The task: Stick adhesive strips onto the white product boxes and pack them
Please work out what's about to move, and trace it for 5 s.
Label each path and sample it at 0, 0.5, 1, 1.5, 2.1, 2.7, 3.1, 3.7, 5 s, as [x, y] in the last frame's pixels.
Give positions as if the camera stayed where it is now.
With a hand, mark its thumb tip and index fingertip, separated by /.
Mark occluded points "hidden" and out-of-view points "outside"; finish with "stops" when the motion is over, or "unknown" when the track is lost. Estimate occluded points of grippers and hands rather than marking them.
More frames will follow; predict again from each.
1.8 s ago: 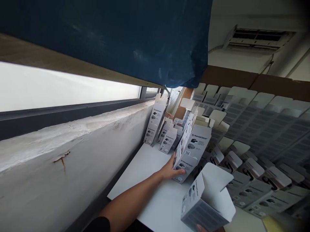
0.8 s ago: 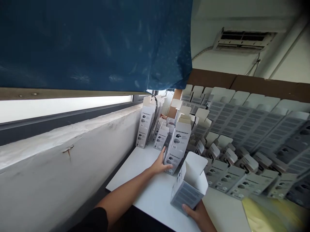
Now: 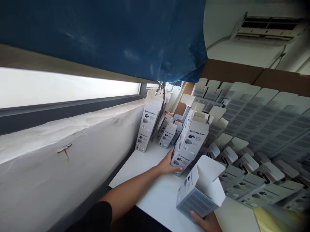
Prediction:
stack of white product boxes: [148, 125] [148, 125] [148, 125] [156, 124] [160, 135] [175, 134] [170, 136] [170, 136] hidden
stack of white product boxes: hidden hidden hidden hidden [159, 123] [159, 123] [159, 123] [156, 120] [173, 146]
left hand: [181, 172]/[174, 146] [181, 171]/[174, 147] [181, 170]/[174, 146] [155, 136]/[140, 125] [161, 142]/[150, 129] [178, 144]/[167, 130] [163, 135]/[154, 125] [155, 127]/[146, 117] [169, 148]/[157, 136]
right hand: [191, 208]/[190, 193] [190, 207]/[189, 195] [191, 207]/[191, 194] [192, 211]/[193, 188] stops

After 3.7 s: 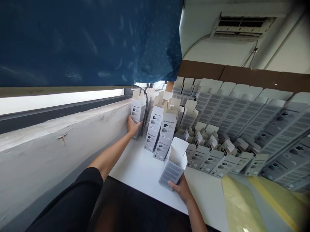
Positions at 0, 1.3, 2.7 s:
stack of white product boxes: [138, 115] [150, 134] [148, 137]
left hand: [141, 122]/[133, 115] [149, 137]/[139, 129] [138, 127]/[130, 117]

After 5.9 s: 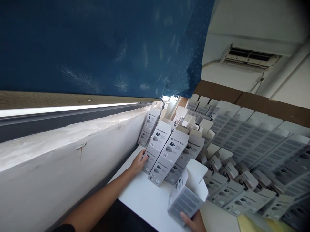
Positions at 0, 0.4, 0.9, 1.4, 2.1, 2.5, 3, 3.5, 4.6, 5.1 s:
stack of white product boxes: [149, 126] [149, 126] [151, 124] [149, 121] [139, 137] [140, 149] [152, 151] [151, 151] [148, 148] [147, 147]
left hand: [148, 155]/[149, 150] [143, 150]/[144, 146] [149, 135]/[143, 126] [150, 129]/[146, 127] [138, 150]/[130, 137] [138, 167]/[127, 150] [149, 170]/[140, 153] [147, 178]/[139, 160] [134, 166]/[136, 159] [132, 162]/[135, 160]
right hand: [182, 210]/[183, 195] [181, 210]/[184, 196] [182, 211]/[184, 195] [184, 213]/[185, 193] [183, 211]/[184, 194] [181, 210]/[184, 196] [181, 210]/[184, 196] [182, 210]/[185, 196] [182, 210]/[189, 195] [182, 211]/[195, 191]

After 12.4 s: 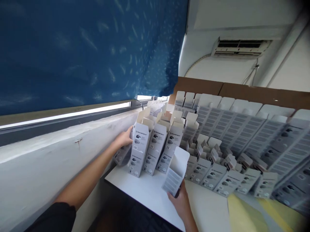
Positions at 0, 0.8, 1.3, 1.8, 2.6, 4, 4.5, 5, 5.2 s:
single open white product box: [175, 173] [176, 173] [176, 172] [177, 171] [176, 172] [153, 178] stops
stack of white product boxes: [124, 150] [120, 144] [127, 157] [154, 153] [155, 149] [179, 159] [168, 151] [157, 147] [158, 148]
left hand: [136, 141]/[134, 129] [120, 154]/[109, 136] [129, 189]/[112, 163] [154, 173]/[143, 156] [154, 176]/[142, 162] [148, 181]/[131, 159] stops
right hand: [170, 190]/[178, 176] [169, 191]/[178, 176] [169, 192]/[179, 177] [169, 192]/[178, 175] [169, 192]/[177, 179] [177, 174]/[186, 161] [168, 167]/[171, 159] [159, 161]/[159, 153] [160, 162]/[162, 155]

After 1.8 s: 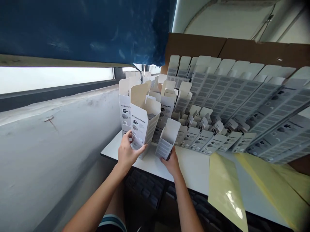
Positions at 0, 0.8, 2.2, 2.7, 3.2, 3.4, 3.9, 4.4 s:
single open white product box: [168, 140] [166, 140] [139, 147] stops
stack of white product boxes: [144, 126] [146, 122] [169, 128] [158, 123] [148, 121] [149, 121] [151, 123] [150, 124]
left hand: [145, 144]/[133, 130] [146, 146]/[133, 136] [141, 150]/[123, 134] [140, 150]/[123, 135] [139, 150]/[122, 135] [139, 150]/[122, 135] [139, 150]/[122, 135] [136, 150]/[133, 144]
right hand: [162, 156]/[170, 143] [161, 156]/[169, 146] [166, 142]/[175, 130] [158, 137]/[161, 129] [149, 133]/[149, 125] [150, 133]/[151, 127] [152, 133]/[155, 128] [150, 133]/[157, 117]

